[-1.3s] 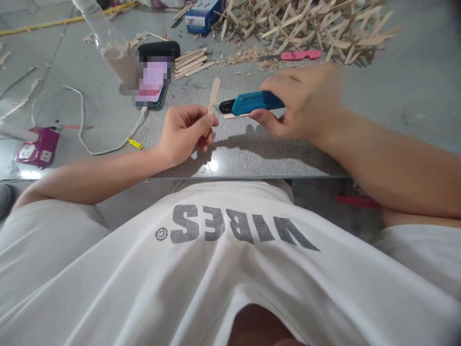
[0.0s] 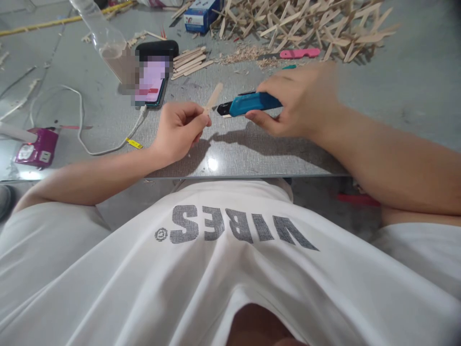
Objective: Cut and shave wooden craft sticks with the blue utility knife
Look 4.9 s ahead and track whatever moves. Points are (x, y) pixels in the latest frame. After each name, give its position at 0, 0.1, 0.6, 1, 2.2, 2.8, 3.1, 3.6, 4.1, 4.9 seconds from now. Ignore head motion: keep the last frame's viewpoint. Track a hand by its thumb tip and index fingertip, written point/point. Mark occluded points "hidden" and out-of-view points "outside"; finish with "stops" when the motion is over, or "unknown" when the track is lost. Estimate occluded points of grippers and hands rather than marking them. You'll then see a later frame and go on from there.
blue utility knife: (251, 103) (251, 103) (250, 102) (244, 126) (241, 143) stops
pale wooden craft stick: (210, 104) (209, 106) (210, 101) (213, 100) (166, 56) (193, 84) (210, 107) (209, 108) (218, 110) (220, 111)
tan wooden craft stick: hidden hidden hidden hidden (197, 109) (220, 80) (221, 80) (220, 83) (206, 112) (207, 110)
left hand: (210, 118)/(206, 130) (207, 118)/(204, 128) (214, 114)/(208, 126) (220, 111)/(208, 125) (166, 65)/(162, 96) (188, 96)/(174, 112) (205, 113)/(186, 129) (208, 107)/(185, 127) (213, 119)/(192, 136) (222, 111)/(210, 141)
right hand: (239, 116)/(254, 101) (239, 115)/(255, 102) (238, 111)/(251, 97) (233, 139)/(244, 128) (206, 114)/(212, 111) (222, 92)/(228, 85) (219, 93)/(230, 93) (218, 99)/(228, 101) (208, 121)/(216, 122) (205, 127)/(217, 124)

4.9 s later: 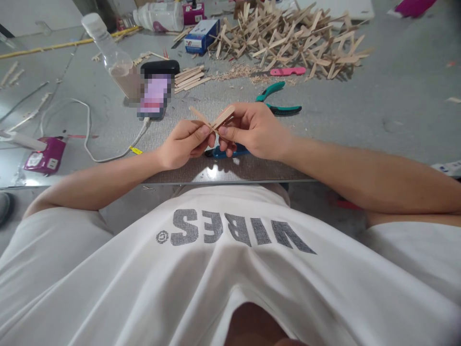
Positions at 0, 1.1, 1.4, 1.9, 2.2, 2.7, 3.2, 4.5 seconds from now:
pale wooden craft stick: (218, 122) (215, 128) (214, 127) (214, 133) (214, 130) (213, 128) (213, 129) (199, 111)
tan wooden craft stick: (206, 121) (202, 126) (202, 126) (203, 131) (202, 130) (201, 126) (202, 127) (195, 113)
left hand: (219, 122)/(208, 149) (211, 134)/(208, 149) (208, 136)/(212, 147) (206, 136)/(217, 145) (208, 137)/(215, 148) (210, 136)/(212, 145) (208, 136)/(216, 145) (200, 109)/(191, 122)
right hand: (204, 136)/(215, 133) (211, 140)/(214, 136) (210, 139)/(213, 135) (210, 141)/(216, 138) (211, 140)/(216, 138) (209, 134)/(217, 133) (209, 136)/(218, 133) (236, 100)/(241, 101)

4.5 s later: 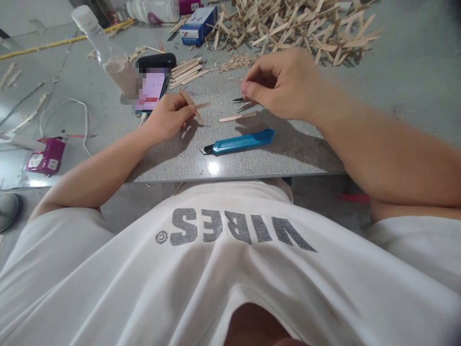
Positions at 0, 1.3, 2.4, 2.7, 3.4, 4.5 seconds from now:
pale wooden craft stick: (197, 107) (187, 114) hidden hidden hidden hidden
pale wooden craft stick: (238, 117) (215, 119) (199, 105) (202, 95) (239, 128) (217, 101)
green-handled pliers: (249, 99) (249, 99) (249, 99) (261, 96) (311, 38) (284, 90)
left hand: (198, 104)/(190, 119) (181, 115)/(182, 107) (216, 121)/(210, 132) (204, 113)/(195, 128) (223, 124)/(226, 130) (208, 111)/(210, 107)
right hand: (235, 93)/(240, 94) (228, 114)/(224, 117) (201, 111)/(198, 116) (244, 110)/(241, 95) (300, 39)/(292, 36) (252, 125)/(222, 144)

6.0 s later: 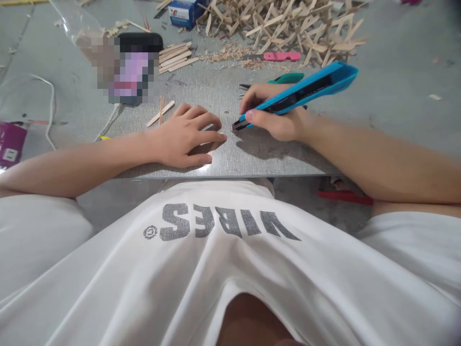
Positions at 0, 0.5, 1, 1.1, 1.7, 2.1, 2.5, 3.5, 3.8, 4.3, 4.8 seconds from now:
blue utility knife: (299, 94) (276, 126) (272, 124) (271, 124) (270, 125) (273, 122) (272, 122) (275, 121) (273, 126) stops
left hand: (214, 163)/(223, 146) (215, 168)/(219, 135) stops
right hand: (242, 119)/(243, 120) (227, 146)/(220, 132) (225, 145)/(219, 131) (225, 146)/(220, 130) (226, 145)/(221, 134) (227, 145)/(219, 128) (227, 144)/(219, 128) (227, 142)/(222, 126) (225, 145)/(221, 131) (225, 146)/(222, 132) (224, 149)/(223, 132)

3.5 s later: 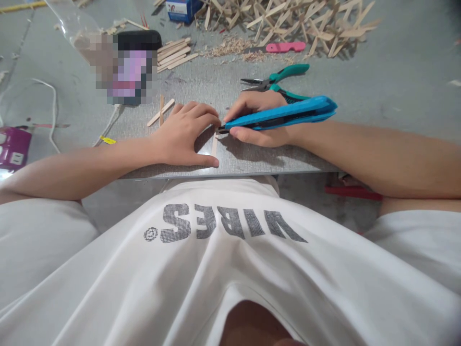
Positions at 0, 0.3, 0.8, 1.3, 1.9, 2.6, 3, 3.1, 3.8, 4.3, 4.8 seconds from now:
blue utility knife: (278, 115) (276, 121) (275, 121) (276, 119) (275, 119) (276, 118) (276, 120) (276, 121) (276, 121) (275, 122) (274, 126)
right hand: (229, 139)/(223, 123) (227, 143)/(222, 129) (227, 144)/(224, 130) (226, 147)/(224, 129) (226, 146)/(222, 128) (222, 144)/(225, 127) (224, 143)/(223, 127) (225, 143)/(223, 127) (223, 145)/(221, 129) (225, 142)/(221, 129) (227, 149)/(220, 131)

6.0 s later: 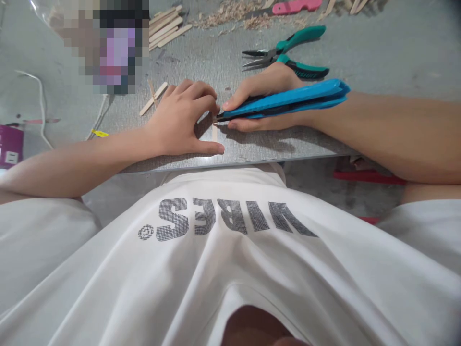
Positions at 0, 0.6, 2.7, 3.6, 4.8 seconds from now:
blue utility knife: (284, 103) (285, 103) (292, 108) (292, 108) (299, 109)
left hand: (222, 146)/(219, 117) (222, 146)/(220, 117) (216, 155)/(227, 119) (214, 155)/(231, 121) (211, 154)/(220, 119)

